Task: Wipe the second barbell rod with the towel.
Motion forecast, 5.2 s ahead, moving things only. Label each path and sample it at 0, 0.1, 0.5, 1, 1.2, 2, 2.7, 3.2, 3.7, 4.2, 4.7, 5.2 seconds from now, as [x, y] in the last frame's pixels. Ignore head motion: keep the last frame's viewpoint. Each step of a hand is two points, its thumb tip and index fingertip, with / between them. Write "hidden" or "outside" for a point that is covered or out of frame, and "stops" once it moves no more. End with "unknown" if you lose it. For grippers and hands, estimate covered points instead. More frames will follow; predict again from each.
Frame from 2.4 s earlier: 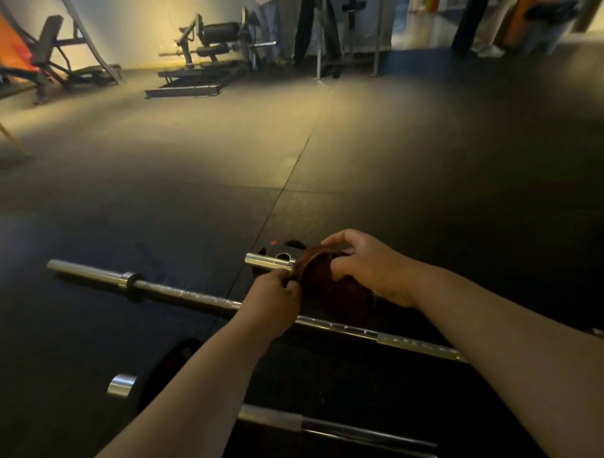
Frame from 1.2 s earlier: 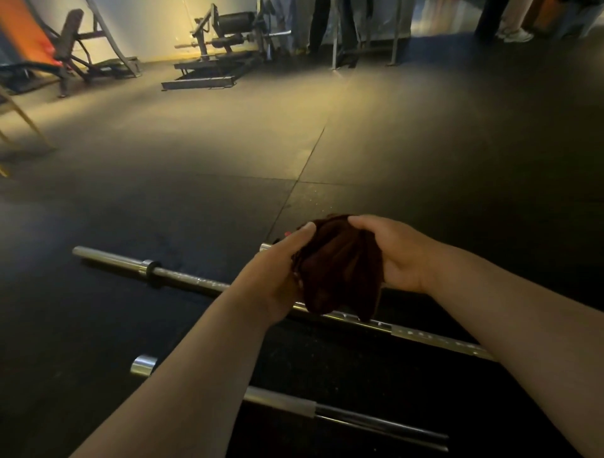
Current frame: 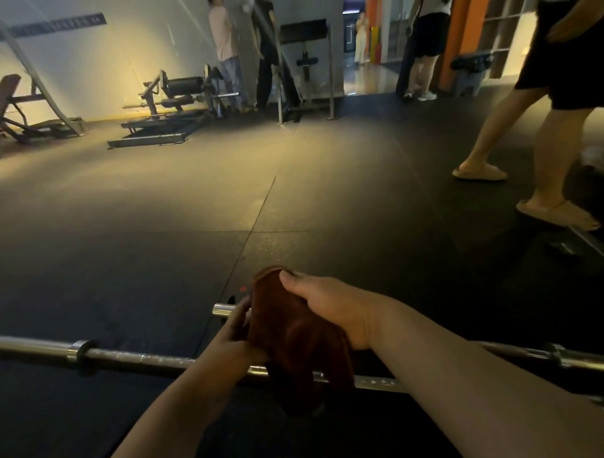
dark red towel: [297, 340] [305, 351] [267, 351] [281, 331] [291, 351] [305, 380] [305, 329] [294, 348] [324, 372] [327, 369] [317, 377] [324, 378]
left hand: [276, 354]/[273, 302] [285, 353]/[292, 322] [232, 296]/[253, 300] [222, 306]/[242, 294] [229, 316]/[214, 308] [282, 332]/[305, 335] [287, 305]/[284, 307] [295, 305]/[292, 306] [307, 375]/[311, 372] [322, 373]/[319, 357] [309, 364]/[309, 359] [316, 367]/[315, 360]
right hand: [280, 275]/[269, 286] [285, 277]/[275, 288] [322, 334]/[318, 338] [318, 276]/[298, 296] [319, 311]/[311, 311] [283, 349]/[285, 347] [297, 289]/[292, 310] [292, 331]/[287, 331] [318, 369]/[324, 349] [320, 382]/[323, 354] [346, 381]/[353, 366] [353, 379]/[355, 361]

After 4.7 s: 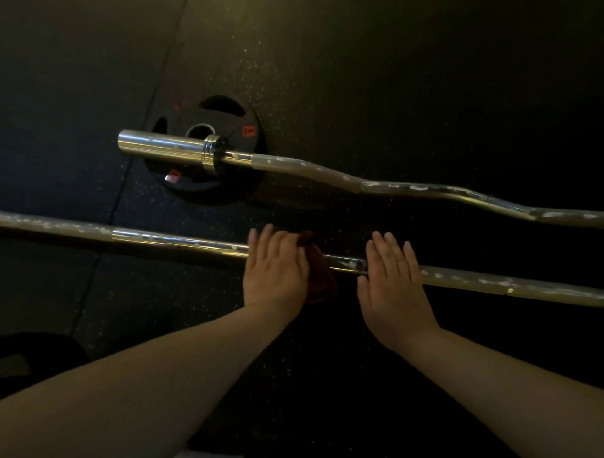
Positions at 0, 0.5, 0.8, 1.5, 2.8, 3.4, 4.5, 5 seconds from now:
dark red towel: [311, 264] [323, 266] [352, 268] [345, 270] [335, 247] [308, 261] [288, 259] [309, 253]
left hand: [298, 246]/[298, 234] [311, 251]/[309, 235] [347, 268]/[345, 241] [314, 277]/[314, 241] [349, 293]/[350, 244] [299, 260]/[301, 224] [272, 248]/[271, 230] [307, 257]/[308, 228]
right hand: [362, 275]/[372, 246] [375, 275]/[377, 240] [372, 271]/[371, 237] [355, 259]/[361, 242] [344, 268]/[350, 224] [343, 275]/[337, 232] [328, 285]/[330, 236] [316, 277]/[311, 231]

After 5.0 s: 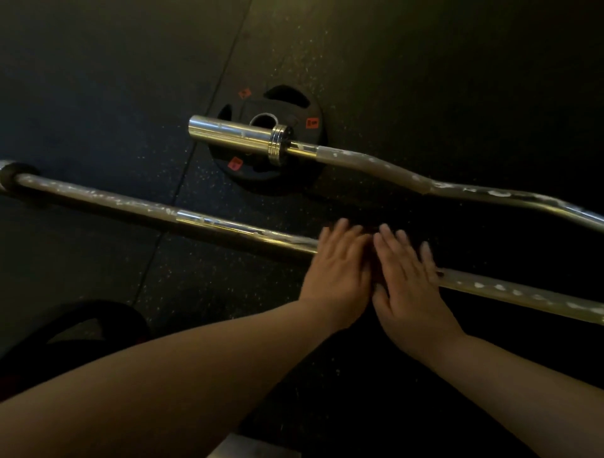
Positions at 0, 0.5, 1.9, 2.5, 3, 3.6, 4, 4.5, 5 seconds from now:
dark red towel: [372, 253] [380, 261] [360, 263] [386, 269] [396, 261] [346, 233] [281, 225] [297, 221] [279, 235]
left hand: [370, 257]/[370, 227] [339, 260]/[338, 230] [340, 269]/[337, 229] [335, 269]/[340, 229] [392, 270]/[393, 227] [367, 272]/[369, 242] [320, 250]/[320, 236] [316, 253]/[318, 230] [277, 241]/[279, 220]
right hand: [378, 279]/[377, 230] [380, 266]/[385, 240] [362, 262]/[372, 233] [392, 283]/[402, 244] [393, 271]/[398, 224] [369, 276]/[375, 226] [366, 279]/[370, 229] [322, 260]/[329, 216] [298, 254]/[309, 213]

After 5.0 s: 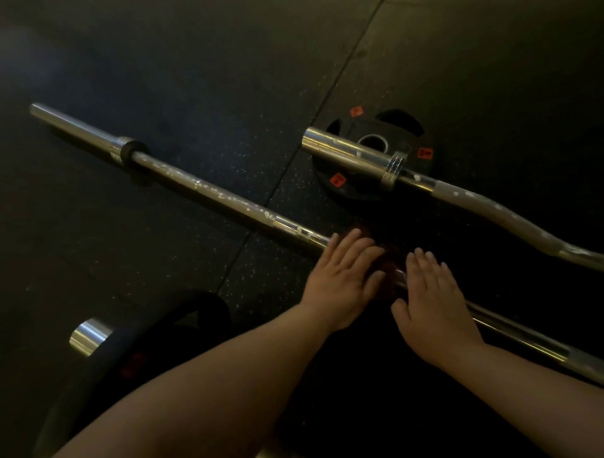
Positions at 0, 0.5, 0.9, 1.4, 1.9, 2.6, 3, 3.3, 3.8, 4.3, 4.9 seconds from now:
dark red towel: [379, 264] [318, 229] [324, 227] [318, 225] [318, 222] [344, 235] [334, 228] [332, 221] [321, 216] [323, 224] [319, 217]
left hand: [379, 271]/[379, 248] [325, 237]/[327, 223] [330, 243]/[333, 223] [325, 231]/[323, 213] [321, 225]/[323, 216] [366, 256]/[363, 242] [354, 249]/[358, 238] [328, 218]/[337, 215] [328, 225]/[332, 218] [324, 231]/[328, 222] [320, 227]/[322, 220]
right hand: [397, 288]/[413, 248] [398, 290]/[413, 248] [397, 291]/[412, 249] [397, 293]/[410, 249] [397, 294]/[411, 249] [398, 293]/[409, 251] [378, 277]/[394, 239] [382, 281]/[391, 244] [385, 286]/[390, 245] [384, 285]/[391, 245] [394, 291]/[401, 249]

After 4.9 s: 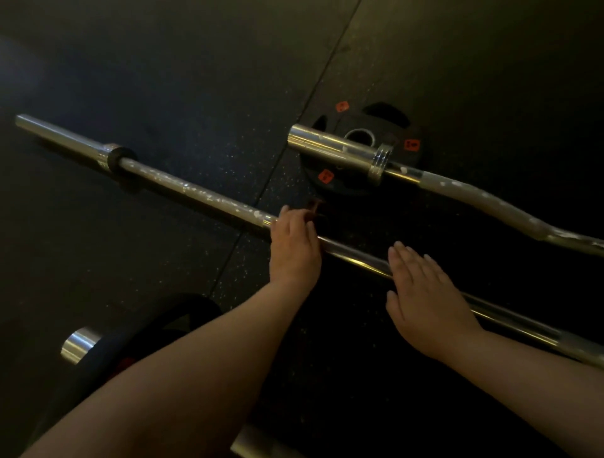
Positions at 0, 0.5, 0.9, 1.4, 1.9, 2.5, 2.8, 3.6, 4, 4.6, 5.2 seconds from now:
dark red towel: [310, 213] [343, 225] [431, 258] [468, 277] [517, 315] outside [594, 335] [585, 340] [583, 338] [580, 339] outside
left hand: [311, 224]/[313, 216] [342, 242]/[343, 230] [404, 277]/[407, 246] [435, 297]/[433, 264] [460, 305]/[459, 274] [522, 324]/[520, 293] [553, 338]/[544, 299] [564, 343]/[551, 305] [563, 343]/[553, 303] [558, 342]/[551, 305] [569, 342]/[560, 304]
right hand: [387, 284]/[392, 241] [422, 308]/[421, 261] [399, 291]/[404, 243] [443, 305]/[448, 262] [514, 325]/[513, 297] outside [587, 348]/[575, 332] [595, 361]/[587, 341] [591, 350]/[592, 327] [599, 356]/[573, 327] outside

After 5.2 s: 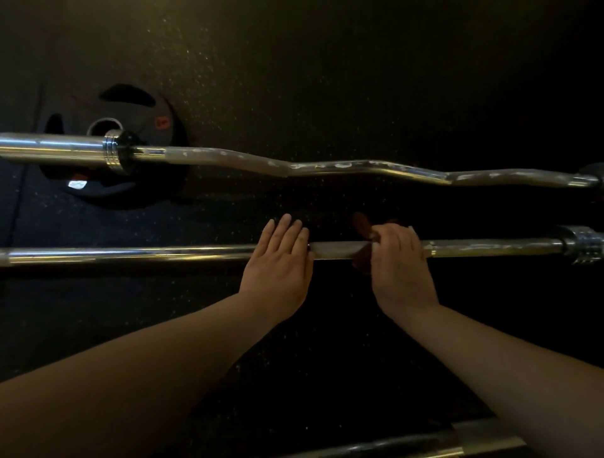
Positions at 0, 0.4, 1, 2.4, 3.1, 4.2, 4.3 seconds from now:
dark red towel: [368, 242] [386, 242] [381, 236] [385, 242] [402, 232] [384, 241] [380, 240]
left hand: [310, 251]/[307, 223] [317, 249]/[316, 224] [342, 252]/[337, 228] [340, 253]/[334, 224] [359, 248]/[352, 225] stops
right hand: [381, 245]/[378, 233] [401, 245]/[394, 233] [379, 253]/[377, 231] [389, 257]/[386, 229] [400, 255]/[397, 230] [394, 243]/[395, 230] [388, 251]/[391, 231]

